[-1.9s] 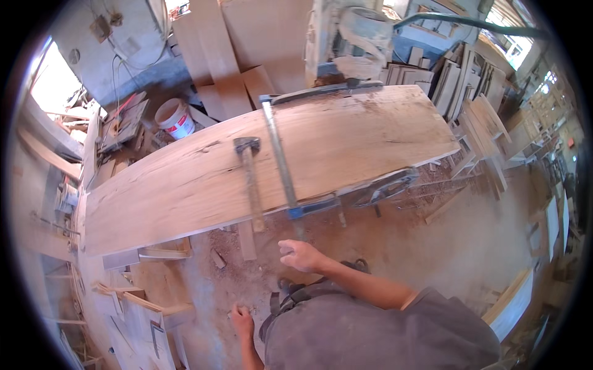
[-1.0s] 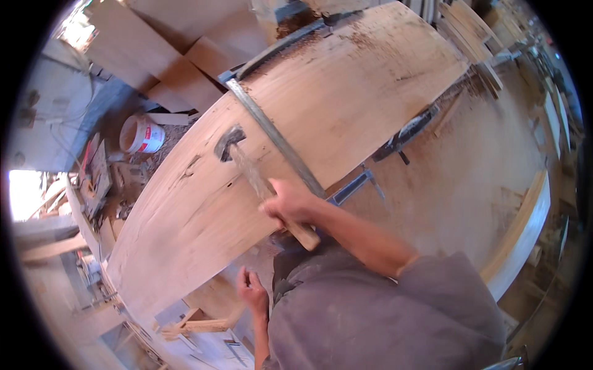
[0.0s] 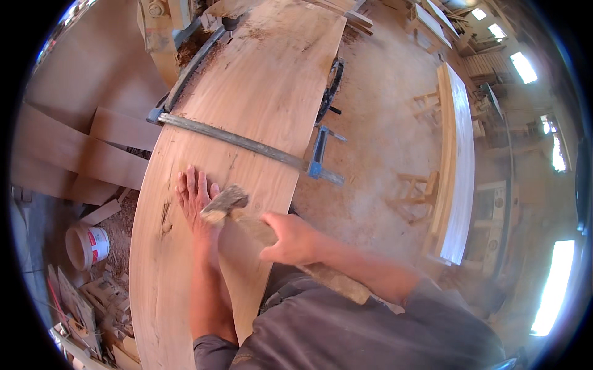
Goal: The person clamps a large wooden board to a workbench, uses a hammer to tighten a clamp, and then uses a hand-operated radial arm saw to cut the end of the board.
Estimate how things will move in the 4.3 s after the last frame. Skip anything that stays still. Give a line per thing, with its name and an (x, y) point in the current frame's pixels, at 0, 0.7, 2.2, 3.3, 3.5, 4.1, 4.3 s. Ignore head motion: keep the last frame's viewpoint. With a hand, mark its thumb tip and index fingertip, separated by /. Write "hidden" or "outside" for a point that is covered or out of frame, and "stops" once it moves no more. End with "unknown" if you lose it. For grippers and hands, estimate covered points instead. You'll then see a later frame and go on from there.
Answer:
wooden-handled hammer: (273, 240) (315, 230) (273, 238) (250, 211) (245, 196) (285, 206) (285, 206)
large long wooden board: (218, 199) (218, 199) (218, 199) (218, 199) (218, 199) (195, 237) (190, 268)
left hand: (212, 187)/(201, 173) (212, 186)/(200, 172) (207, 185)/(197, 172) (191, 189)/(178, 177) (189, 191)/(176, 181) (148, 294)/(131, 287) (136, 292)/(129, 289)
right hand: (273, 243)/(276, 214) (303, 224)/(312, 204) (266, 235)/(275, 206) (238, 209)/(243, 186) (241, 190)/(248, 176) (286, 171)/(274, 173) (297, 163)/(283, 165)

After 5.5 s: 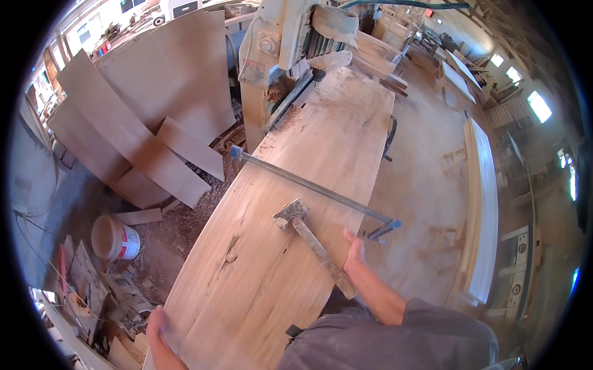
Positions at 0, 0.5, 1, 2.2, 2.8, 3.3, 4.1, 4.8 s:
large long wooden board: (273, 254) (278, 254) (286, 253) (272, 242) (277, 242) (280, 244) (286, 253) (283, 252)
left hand: (159, 307)/(162, 313) (163, 313)/(165, 318) (160, 317)/(164, 325) (167, 271)/(172, 280) (176, 263)/(177, 272) (175, 271)/(178, 282) (180, 271)/(182, 281) (178, 267)/(182, 277)
right hand: (347, 230)/(336, 230) (353, 226)/(342, 227) (367, 219)/(354, 221) (357, 200)/(350, 203) (357, 198)/(352, 200) (362, 194)/(355, 200) stops

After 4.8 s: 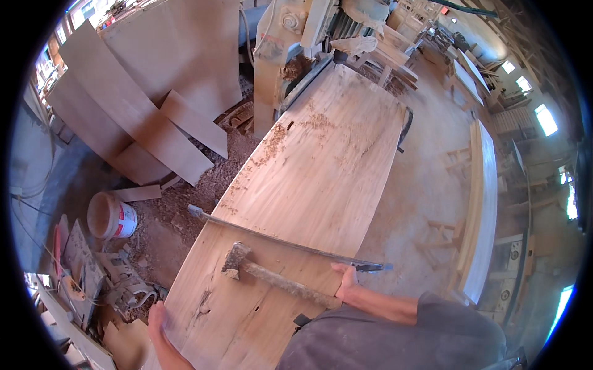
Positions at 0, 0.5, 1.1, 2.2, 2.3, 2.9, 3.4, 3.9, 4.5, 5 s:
wooden-handled hammer: (278, 280) (278, 280) (278, 280) (278, 280) (278, 280) (278, 280) (278, 280) (278, 280) (263, 258) (352, 247)
long metal bar clamp with blue jaws: (285, 243) (285, 243) (285, 243) (285, 243) (285, 243) (285, 243) (285, 243) (285, 243) (285, 243) (305, 237)
large long wooden board: (255, 287) (252, 289) (251, 284) (238, 276) (236, 277) (236, 261) stops
left hand: (159, 303)/(163, 308) (159, 306)/(163, 311) (159, 302)/(162, 308) (249, 329)/(233, 327) (254, 336)/(237, 334) outside outside outside (222, 271)/(199, 265) (203, 185)/(205, 193)
right hand: (333, 265)/(325, 263) (332, 266)/(324, 264) (333, 263)/(325, 262) (345, 293)/(352, 276) (343, 294)/(349, 276) (351, 267)/(356, 257) (347, 294)/(349, 290) (352, 303)/(352, 296) (314, 296)/(302, 277) (365, 273)/(368, 261)

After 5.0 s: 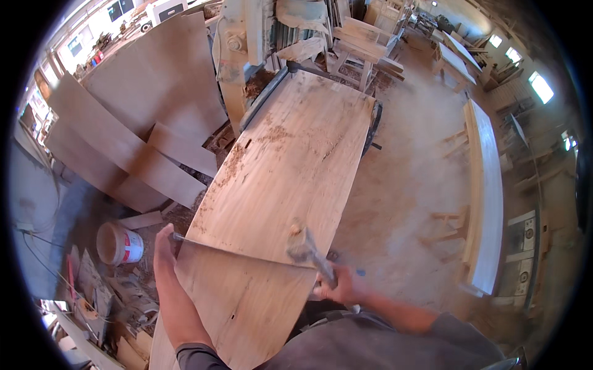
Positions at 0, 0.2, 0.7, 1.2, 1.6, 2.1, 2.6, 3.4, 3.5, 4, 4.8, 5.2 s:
wooden-handled hammer: (316, 260) (356, 241) (365, 241) (379, 249) (410, 203) (401, 191) (399, 181) (415, 177) (417, 175) (422, 188) (412, 177) (412, 181)
long metal bar clamp with blue jaws: (259, 259) (265, 263) (261, 263) (272, 258) (318, 211) (303, 184) (297, 174) (285, 204) (285, 203) (285, 205) (286, 204) (291, 200)
left hand: (170, 226)/(174, 232) (167, 233)/(167, 236) (156, 231)/(154, 222) (158, 225)/(156, 212) (178, 176)/(180, 178) (198, 139)/(202, 145) (231, 114)/(229, 125) (219, 121)/(219, 127) (219, 121)/(218, 129) (216, 123)/(217, 131) (217, 121)/(217, 129) (230, 125)/(225, 134)
right hand: (321, 288)/(326, 274) (343, 260)/(345, 252) (358, 260)/(355, 253) (372, 253)/(368, 251) (400, 209)/(397, 206) (395, 194)/(394, 194) (403, 182)/(396, 184) (412, 185)/(407, 188) (414, 184)/(410, 188) (417, 205)/(415, 211) (409, 191)/(406, 193) (416, 193)/(410, 193)

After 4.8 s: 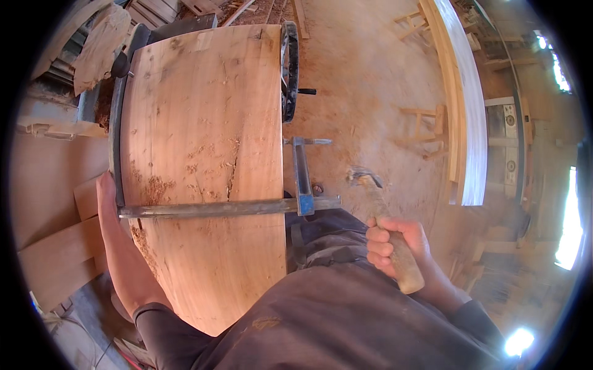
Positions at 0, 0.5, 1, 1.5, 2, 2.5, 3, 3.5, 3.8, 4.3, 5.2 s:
wooden-handled hammer: (385, 227) (387, 213) (393, 215) (395, 215) (382, 226) (364, 222) (373, 220) (325, 199) (246, 270) (250, 275) (250, 275)
long metal bar clamp with blue jaws: (230, 208) (230, 205) (238, 202) (236, 202) (233, 202) (236, 201) (228, 200) (227, 204) (220, 214) stops
left hand: (107, 173)/(115, 175) (120, 168)/(124, 175) (128, 165)/(133, 172) (125, 170)/(130, 173) (123, 170)/(127, 173) (122, 170)/(127, 173) (121, 174)/(125, 173) (109, 177)/(107, 173) (142, 265)/(133, 263) (282, 287)/(271, 287) (291, 138)/(297, 124)
right hand: (382, 219)/(377, 224) (394, 205)/(384, 210) (393, 207)/(389, 214) (392, 208)/(392, 214) (375, 223)/(385, 230) (368, 227)/(379, 239) (379, 222)/(372, 227) (358, 237)/(358, 230) (272, 289)/(271, 278) (375, 222)/(361, 214) (411, 105)/(410, 110)

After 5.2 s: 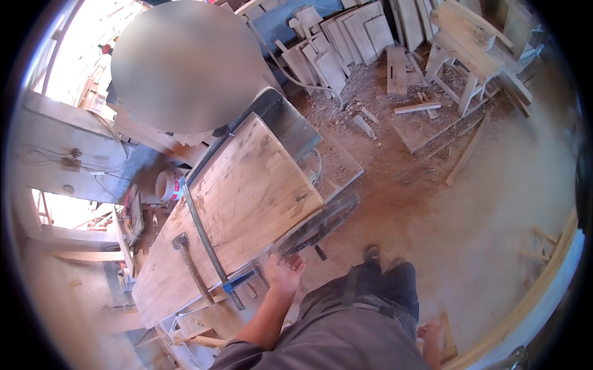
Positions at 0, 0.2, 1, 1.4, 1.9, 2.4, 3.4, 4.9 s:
large long wooden board: (181, 259) (181, 259) (181, 259) (181, 259) (181, 259) (181, 259) (181, 259) (182, 283)
left hand: (273, 255)/(288, 252) (272, 250)/(286, 243) (280, 254)/(285, 248) (312, 250)/(318, 247) (346, 364)/(343, 362) outside/(347, 369) (180, 346)/(182, 344) (153, 324)/(157, 319)
right hand: (428, 321)/(424, 322) (431, 302)/(429, 305) (455, 215)/(454, 217) (430, 205)/(432, 209) (359, 279)/(356, 276) (286, 321)/(288, 321) (183, 315)/(185, 316) (191, 331)/(195, 324)

